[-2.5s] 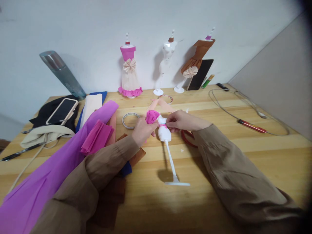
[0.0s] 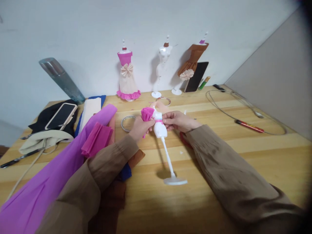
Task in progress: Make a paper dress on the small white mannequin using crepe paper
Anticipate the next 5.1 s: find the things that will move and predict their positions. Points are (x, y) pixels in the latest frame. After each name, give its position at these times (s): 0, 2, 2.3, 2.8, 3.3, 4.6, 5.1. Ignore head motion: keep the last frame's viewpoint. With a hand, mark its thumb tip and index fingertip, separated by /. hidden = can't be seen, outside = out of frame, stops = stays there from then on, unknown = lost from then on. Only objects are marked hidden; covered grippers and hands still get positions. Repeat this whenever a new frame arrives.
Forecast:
small white mannequin with pink waistband: (162, 137) (166, 139) (173, 139) (162, 130) (168, 132) (163, 131) (162, 150)
pleated pink crepe paper strip: (147, 116) hidden (156, 121) (151, 115) (155, 116) (154, 112) (135, 109)
thin white tape backing strip: hidden hidden hidden (164, 113) hidden hidden (183, 117)
right hand: (158, 125)/(161, 124) (176, 124)/(169, 102) (185, 114)/(170, 98) (163, 113)/(169, 117) (174, 116)/(178, 124) (163, 117)/(170, 122) (158, 139)/(167, 141)

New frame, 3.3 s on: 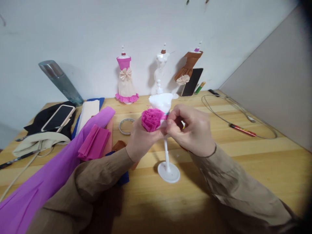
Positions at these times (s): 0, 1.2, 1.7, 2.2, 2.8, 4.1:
small white mannequin with pink waistband: (165, 135) (159, 135) (159, 153) stops
pleated pink crepe paper strip: (152, 120) (151, 116) (133, 112) (146, 120) (145, 120) (152, 112)
left hand: (173, 129)/(163, 124) (162, 127)/(155, 129) (142, 101)/(145, 111) (150, 110)/(158, 113) (154, 114)/(154, 114) (146, 112)/(145, 107)
right hand: (170, 120)/(173, 128) (159, 121)/(166, 125) (155, 143)/(164, 144) (154, 120)/(157, 123) (151, 122)/(157, 124) (166, 107)/(167, 105)

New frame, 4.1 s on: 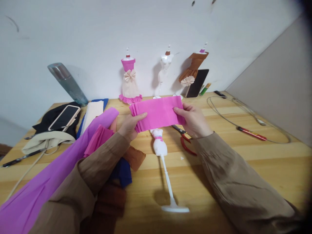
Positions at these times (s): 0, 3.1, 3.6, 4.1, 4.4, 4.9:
pleated pink crepe paper strip: (156, 113) (152, 165) (152, 165) (151, 162) (153, 161) (154, 160)
left hand: (149, 113)/(148, 108) (143, 135)/(134, 140) (150, 133)/(149, 127) (146, 125)/(140, 130) (145, 126)/(142, 127) (142, 122)/(142, 120)
right hand: (170, 108)/(171, 106) (151, 143)/(147, 134) (158, 123)/(153, 125) (156, 125)/(160, 129) (158, 124)/(162, 127) (161, 122)/(162, 118)

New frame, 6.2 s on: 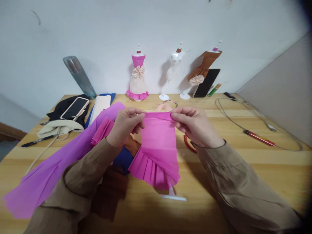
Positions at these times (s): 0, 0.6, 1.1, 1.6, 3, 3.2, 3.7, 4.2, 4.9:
scissors with red and yellow handles: (188, 140) (188, 140) (188, 140) (188, 140) (188, 140) (188, 140) (188, 140) (189, 133) (191, 120)
right hand: (168, 115)/(172, 118) (166, 124)/(166, 111) (169, 115)/(170, 107) (170, 114)/(167, 113) (168, 116)/(171, 111) (167, 118)/(169, 112) (178, 109)/(179, 109) (192, 137)/(184, 126) (195, 127)/(186, 110)

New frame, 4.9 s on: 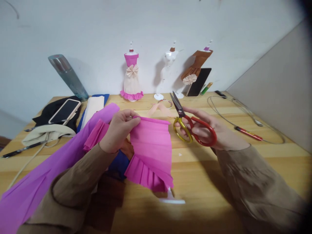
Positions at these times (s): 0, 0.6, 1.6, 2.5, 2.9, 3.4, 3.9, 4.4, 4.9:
scissors with red and yellow handles: (186, 121) (187, 126) (185, 132) (184, 134) (184, 134) (183, 134) stops
left hand: (142, 120)/(139, 122) (138, 117)/(134, 121) (142, 121)/(140, 124) (142, 123)/(140, 125) (142, 122)/(141, 125) (144, 124)/(143, 126) (147, 126)/(145, 128) stops
right hand: (190, 128)/(181, 111) (176, 133)/(174, 120) (176, 135)/(171, 122) (175, 137)/(172, 126) (176, 137)/(173, 127) (175, 136)/(171, 126) stops

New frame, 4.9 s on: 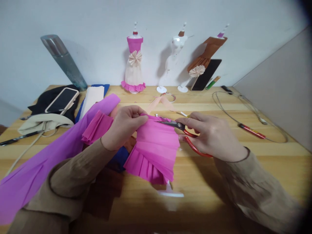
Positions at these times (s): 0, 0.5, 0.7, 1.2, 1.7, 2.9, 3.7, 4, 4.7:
scissors with red and yellow handles: (186, 131) (185, 131) (185, 131) (185, 131) (185, 132) hidden hidden hidden (194, 139)
left hand: (150, 119)/(147, 120) (154, 121)/(150, 123) (154, 120)/(149, 122) (154, 119)/(149, 119) (155, 122)/(150, 121) (140, 106)/(134, 107) (153, 113)/(145, 115) (151, 111)/(144, 113) (152, 111)/(145, 112)

